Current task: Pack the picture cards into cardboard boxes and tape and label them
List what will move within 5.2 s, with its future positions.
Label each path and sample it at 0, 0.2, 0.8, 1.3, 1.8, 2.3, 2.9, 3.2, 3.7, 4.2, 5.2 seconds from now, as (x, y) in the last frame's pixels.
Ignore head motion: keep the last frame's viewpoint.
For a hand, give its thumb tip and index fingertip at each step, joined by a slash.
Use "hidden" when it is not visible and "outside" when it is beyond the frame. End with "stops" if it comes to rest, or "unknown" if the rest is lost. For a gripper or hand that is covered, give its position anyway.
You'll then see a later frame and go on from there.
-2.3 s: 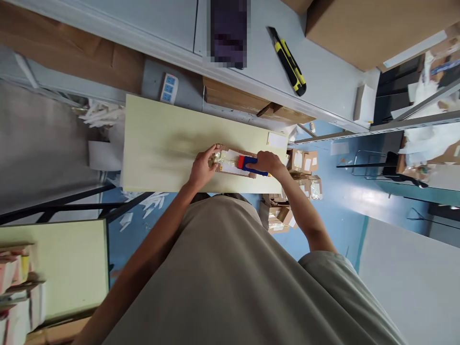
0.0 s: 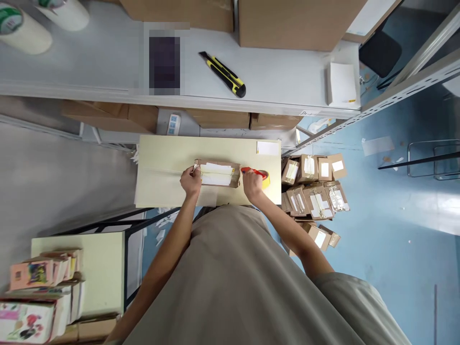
orange and blue tape dispenser: (257, 176) (255, 179) (288, 59) (274, 70) (274, 74) stops
small taped cardboard box: (217, 173) (218, 175) (211, 178) (215, 173) (217, 171) (218, 173) (223, 162) (223, 170) (218, 175) (219, 170) (219, 170)
left hand: (197, 168)/(198, 170) (198, 169)/(195, 167) (277, 113)/(293, 87) (225, 152)/(223, 139) (205, 174)/(198, 172) (200, 172)/(199, 177) (199, 177)/(201, 175) (199, 187)/(202, 184) (193, 174)/(197, 177) (213, 166)/(218, 165) (255, 156)/(256, 154)
right hand: (251, 182)/(249, 179) (252, 183)/(256, 182) (291, 92)/(292, 74) (268, 105)/(270, 87) (228, 180)/(238, 181) (234, 172)/(240, 179) (241, 179)/(244, 181) (240, 186)/(242, 186) (249, 195)/(249, 191) (265, 185)/(264, 183) (273, 154)/(273, 154)

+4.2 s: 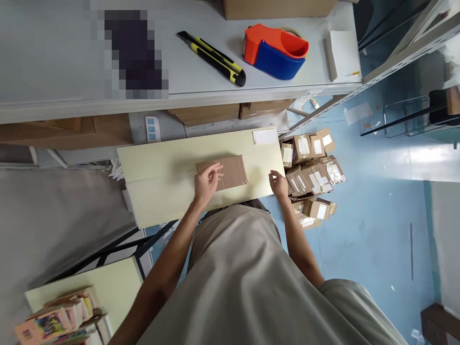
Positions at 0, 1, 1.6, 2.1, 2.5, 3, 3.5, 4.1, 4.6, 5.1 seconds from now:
white label with yellow mark: (264, 137) (264, 137) (268, 132) (283, 131) (280, 133) (292, 139) (292, 144) (282, 153) (229, 184) (158, 197)
left hand: (218, 167)/(221, 165) (252, 146)/(253, 144) (264, 135)/(263, 136) (270, 145)/(272, 134) (269, 147)/(272, 132) (270, 149)/(271, 134) (286, 155)/(279, 156) (278, 171)/(272, 177) (204, 187)/(207, 187) (128, 222)/(137, 226)
right hand: (270, 175)/(268, 173) (270, 142)/(270, 141) (264, 143)/(267, 132) (289, 127)/(287, 129) (289, 130)/(286, 135) (301, 138)/(298, 143) (307, 139)/(301, 151) (299, 144)/(294, 158) (242, 174)/(248, 180) (173, 189)/(189, 194)

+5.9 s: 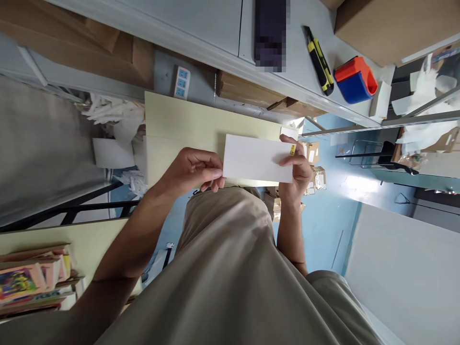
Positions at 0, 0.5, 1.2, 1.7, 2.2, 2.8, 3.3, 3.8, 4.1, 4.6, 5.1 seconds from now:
white label with yellow mark: (258, 159) (257, 163) (227, 167) (227, 167) (229, 171) (249, 167) (254, 165) (275, 159) (276, 161) (276, 163) (266, 162)
left hand: (227, 173)/(218, 182) (223, 178)/(218, 187) (231, 182)/(221, 188) (232, 185)/(227, 188) (234, 183)/(229, 187) unknown
right hand: (263, 163)/(272, 164) (270, 165)/(272, 167) (266, 166)/(257, 161) (235, 181)/(235, 185) (230, 183)/(235, 184) (262, 172)/(262, 178) (266, 169)/(265, 175) (268, 173)/(269, 175) (277, 174)/(273, 173) (287, 163)/(279, 168) (280, 162)/(278, 168)

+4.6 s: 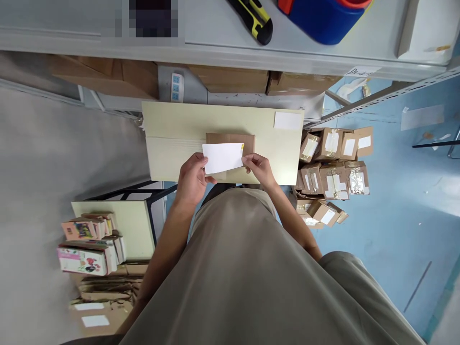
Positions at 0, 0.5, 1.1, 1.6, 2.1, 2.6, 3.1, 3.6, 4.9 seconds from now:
white label with yellow mark: (224, 157) (230, 155) (233, 151) (236, 151) stops
left hand: (207, 159)/(203, 161) (213, 155)/(210, 157) (217, 149)/(215, 152) (218, 149)/(216, 153) (218, 150)/(216, 153) (218, 150)/(216, 154) (218, 150)/(218, 153) (219, 154)/(218, 156) (210, 158)/(208, 153)
right hand: (241, 156)/(244, 163) (244, 156)/(249, 163) (246, 154)/(245, 157) (248, 155)/(246, 158) (245, 154)/(244, 157) (231, 159)/(232, 159) (224, 157)/(226, 151) (218, 141)/(230, 145) (264, 162)/(263, 162)

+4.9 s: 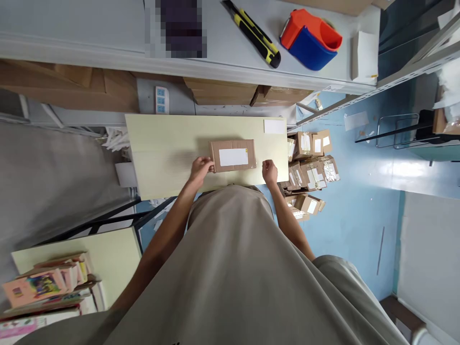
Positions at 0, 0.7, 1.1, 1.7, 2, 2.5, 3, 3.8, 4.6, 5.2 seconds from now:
small taped cardboard box: (234, 155) (247, 169) (242, 177) (272, 186) (285, 197) (305, 213) (310, 206) stops
white label with yellow mark: (234, 156) hidden hidden hidden hidden hidden (312, 210) stops
left hand: (213, 164)/(210, 160) (225, 164)/(224, 164) (228, 171)/(228, 171) (283, 193)/(276, 190) (303, 208)/(295, 203) (328, 231)/(322, 229) unknown
right hand: (262, 162)/(261, 162) (269, 170)/(269, 171) (265, 186)/(263, 185) (308, 198)/(304, 195) (321, 207)/(315, 205) (336, 220)/(332, 220) (336, 220)/(332, 218) (282, 197)/(277, 193) (139, 256)/(143, 247) (35, 297)/(55, 283)

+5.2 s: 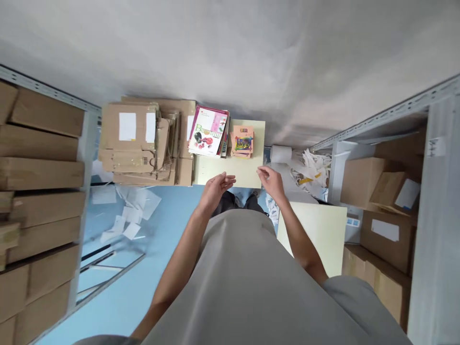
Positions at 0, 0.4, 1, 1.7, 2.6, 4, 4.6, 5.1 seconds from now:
peach picture card pack: (243, 140) (242, 140) (245, 146) (292, 234) (338, 294) (344, 306) (349, 317) (350, 317)
left hand: (227, 172)/(228, 182) (216, 151)/(216, 163) (211, 144)/(212, 152) (279, 232)/(277, 224) (336, 305)/(325, 279) (343, 315)/(333, 294) (335, 327)/(341, 309) (349, 319)/(339, 292)
right hand: (256, 170)/(255, 171) (247, 150)/(253, 150) (249, 150)/(251, 158) (283, 253)/(278, 252) (328, 316)/(317, 301) (350, 332)/(343, 306) (354, 337)/(334, 312) outside/(343, 317)

